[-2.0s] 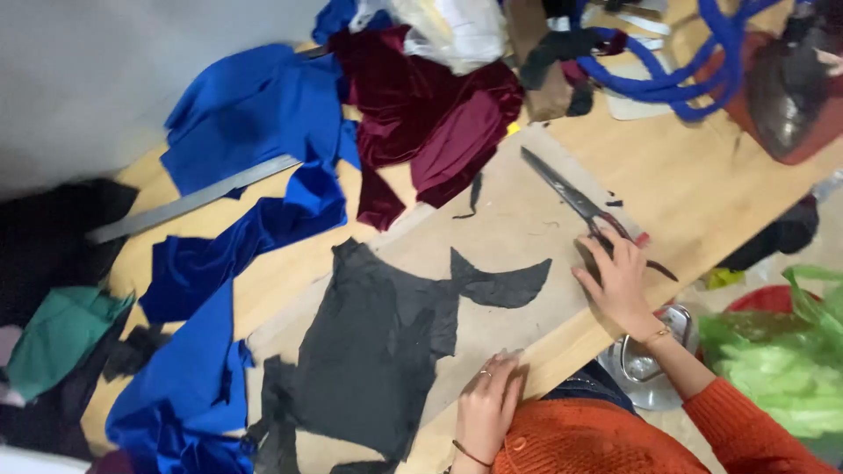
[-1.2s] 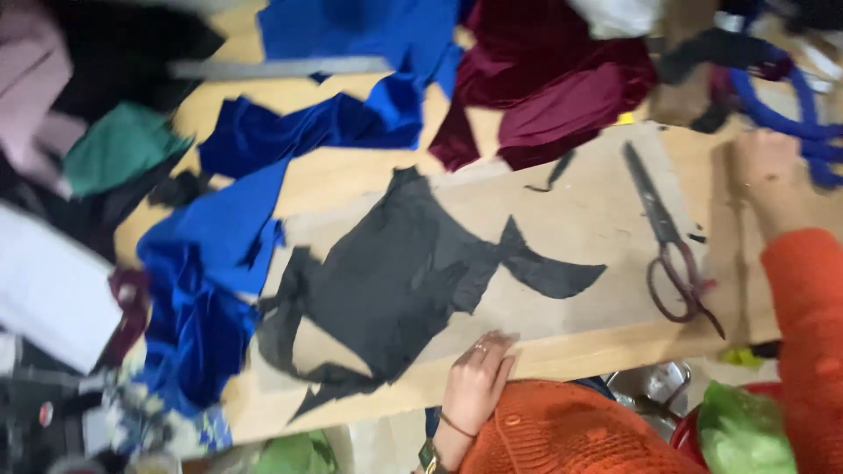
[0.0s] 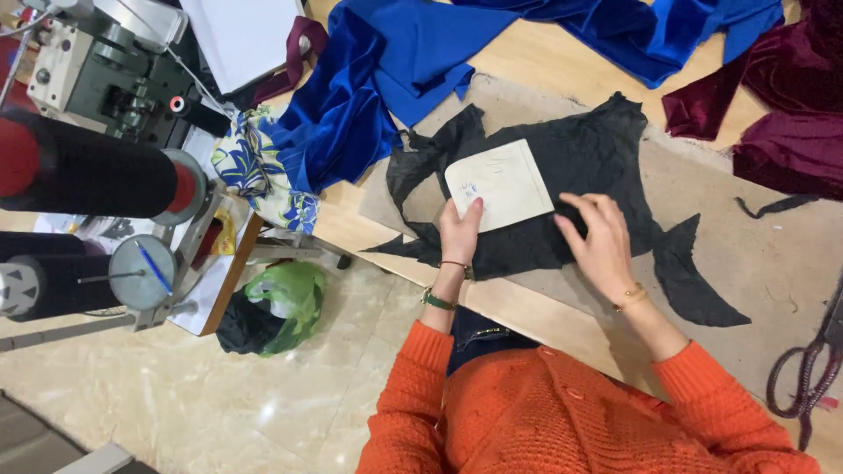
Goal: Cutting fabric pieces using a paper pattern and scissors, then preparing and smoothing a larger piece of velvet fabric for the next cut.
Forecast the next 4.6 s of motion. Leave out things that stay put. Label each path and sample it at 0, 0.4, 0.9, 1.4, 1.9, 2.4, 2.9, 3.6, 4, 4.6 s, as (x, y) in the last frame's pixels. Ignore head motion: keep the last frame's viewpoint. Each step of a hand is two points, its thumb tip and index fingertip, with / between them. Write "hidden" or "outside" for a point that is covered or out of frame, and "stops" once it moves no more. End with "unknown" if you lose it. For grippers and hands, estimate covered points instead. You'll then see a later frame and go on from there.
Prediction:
large black fabric piece: (566, 191) (566, 191) (566, 191) (566, 191) (566, 191) (566, 191) (566, 191) (566, 191) (566, 191) (560, 163)
left hand: (482, 199)/(472, 193) (474, 200)/(457, 194) (474, 200)/(452, 190) (472, 199)/(453, 191) (473, 199)/(452, 189) (483, 211)/(444, 185) (486, 233)/(458, 208) (492, 241)/(470, 214) (480, 204)/(474, 185) (438, 131)/(427, 112)
right hand: (559, 220)/(561, 197) (566, 228)/(569, 214) (555, 215)/(552, 209) (559, 208)/(567, 216) (590, 207)/(583, 198) (558, 214)/(553, 196) (553, 203)/(548, 188) (552, 200)/(550, 186) (550, 197)/(549, 180) (535, 196)/(548, 180)

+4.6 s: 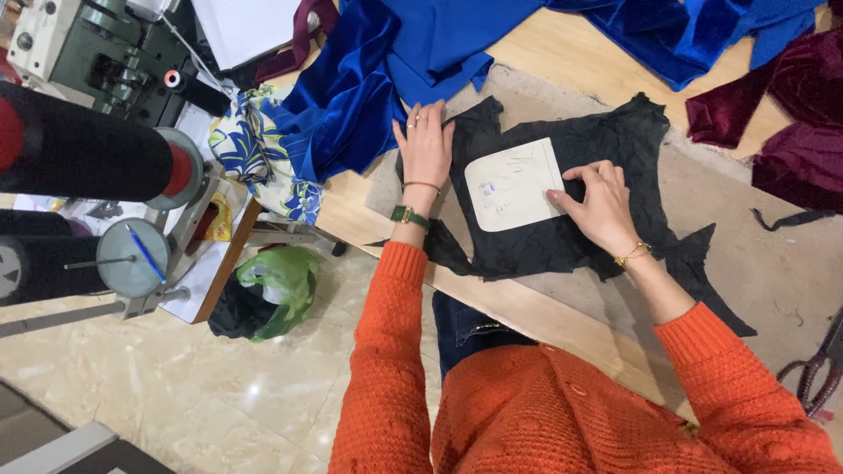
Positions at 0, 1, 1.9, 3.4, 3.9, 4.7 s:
large black fabric piece: (580, 165) (567, 191) (577, 195) (579, 187) (588, 186) (588, 186)
left hand: (452, 123)/(442, 103) (476, 219)/(482, 197) (473, 221)/(480, 182) (451, 184)/(452, 165) (459, 209)/(456, 187) (509, 246)/(502, 214)
right hand: (552, 197)/(566, 181) (482, 166)/(476, 145) (551, 117)/(536, 96) (506, 213)/(495, 200) (532, 200)/(515, 185) (571, 237)/(568, 208)

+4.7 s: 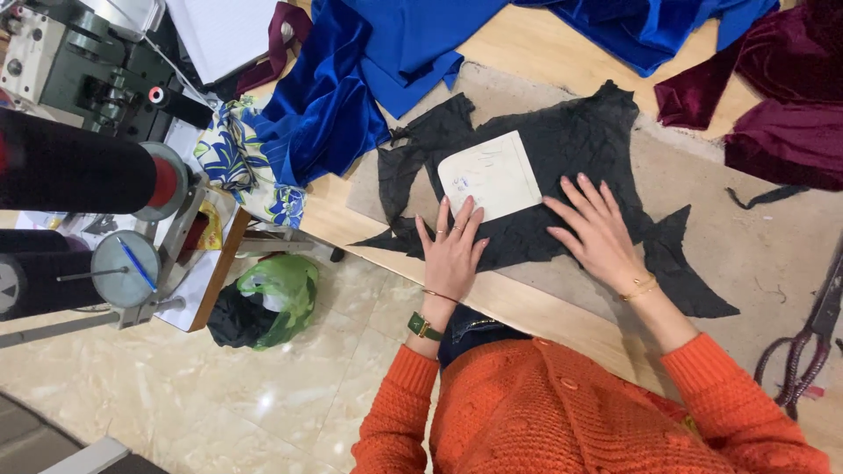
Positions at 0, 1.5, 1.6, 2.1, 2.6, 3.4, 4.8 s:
large tailor's scissors: (814, 329) (832, 348) (788, 341) (610, 366) (593, 296) (595, 255) (571, 196)
left hand: (489, 240)/(481, 210) (528, 288)/(531, 277) (527, 289)/(533, 278) (526, 299)/(544, 279) (534, 271)/(554, 256) (550, 293)/(553, 250) (541, 296)/(552, 259)
right hand: (549, 227)/(543, 200) (793, 368)/(827, 353) (761, 378)/(761, 369) (645, 401)/(600, 383) (597, 322)/(582, 299) (595, 285)/(574, 291) (571, 227)/(580, 251)

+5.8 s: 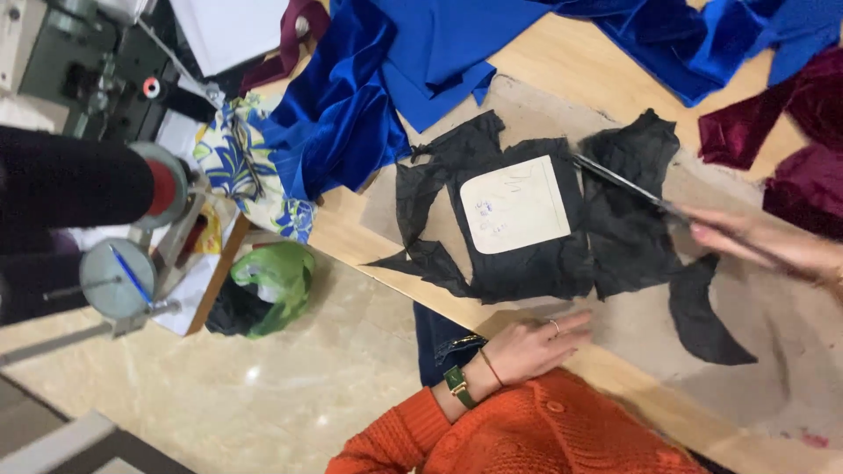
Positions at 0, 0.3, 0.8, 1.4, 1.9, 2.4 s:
large tailor's scissors: (678, 213) (694, 153) (652, 131) (625, 127) (597, 129) (576, 127)
left hand: (568, 348)/(586, 335) (601, 357)/(608, 339) (606, 353)/(608, 327) (605, 352)/(608, 329) (604, 353)/(601, 332) (603, 354)/(598, 331)
right hand: (695, 237)/(665, 211) (705, 179)/(666, 153) (675, 159)/(633, 130) (644, 154)/(612, 126) (618, 154)/(589, 130) (595, 149)/(560, 124)

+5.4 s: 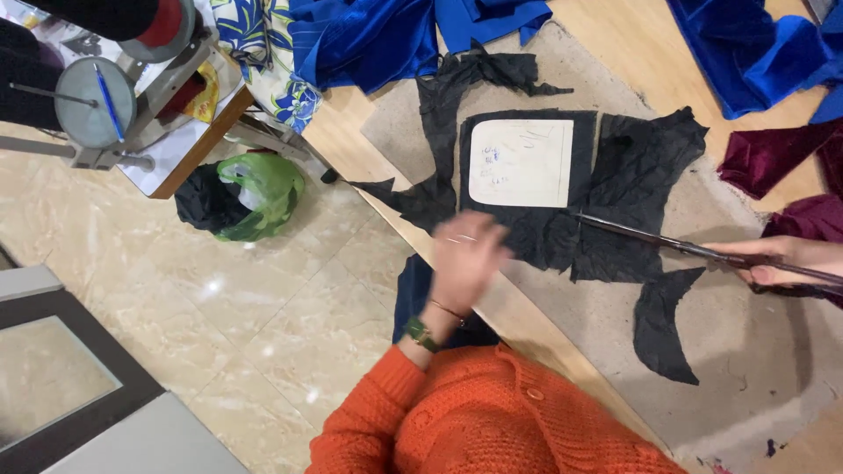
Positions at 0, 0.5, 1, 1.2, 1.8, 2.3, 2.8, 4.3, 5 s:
large tailor's scissors: hidden hidden (663, 227) (660, 227) (632, 228) (599, 245) (572, 273) (477, 265) (475, 250)
left hand: (507, 249)/(501, 228) (567, 310)/(571, 260) (568, 314)/(573, 261) (570, 313)/(575, 261) (569, 311)/(574, 261) (568, 311)/(575, 267) (522, 300)/(527, 283) (452, 224)/(442, 201) (450, 225)/(443, 201)

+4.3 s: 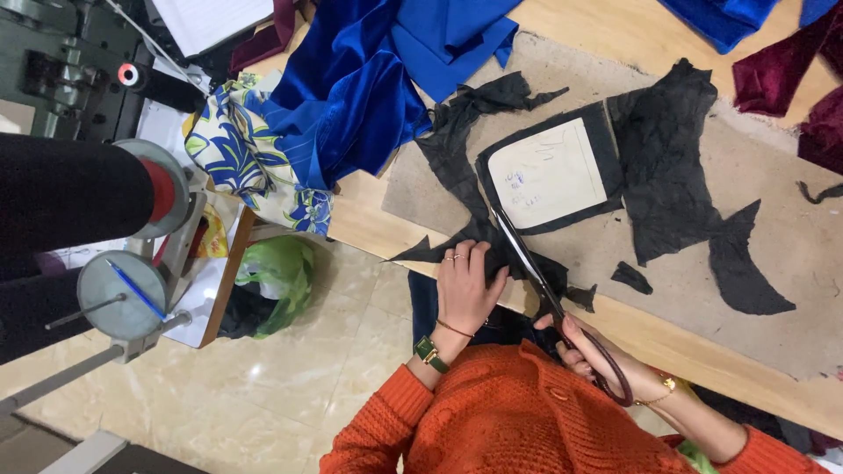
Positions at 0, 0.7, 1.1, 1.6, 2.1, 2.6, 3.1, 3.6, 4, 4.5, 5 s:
large tailor's scissors: (547, 292) (535, 274) (531, 261) (527, 248) (562, 291) (722, 301) (796, 298) outside outside outside outside
large black fabric piece: (665, 165) (665, 165) (665, 165) (665, 165) (665, 165) (665, 165) (666, 170) (648, 165) (658, 166) (673, 168) (445, 54)
ragged black fabric strip: (450, 165) (451, 159) (449, 157) (449, 154) (451, 160) (465, 96) stops
crescent-shaped black fabric scrap: (740, 267) (740, 267) (740, 267) (740, 267) (740, 267) (740, 267) (740, 267) (745, 279) (710, 191) hidden hidden
left hand: (504, 263)/(486, 246) (503, 264)/(487, 245) (502, 263)/(487, 242) (512, 266)/(487, 241) (474, 240)/(475, 240) (434, 100)/(425, 65) (642, 141)/(624, 107) (734, 238)/(755, 230) (676, 155)/(681, 148) (633, 114)/(668, 97) (378, 98)/(393, 49)
right hand: (562, 319)/(532, 327) (549, 286)/(527, 302) (538, 275)/(522, 303) (539, 255)/(540, 296) (560, 331)/(559, 296) (693, 332)/(679, 311) (745, 318)/(753, 308) (816, 298)/outside (815, 305)/outside (768, 309)/(813, 278) (673, 289)/(695, 249)

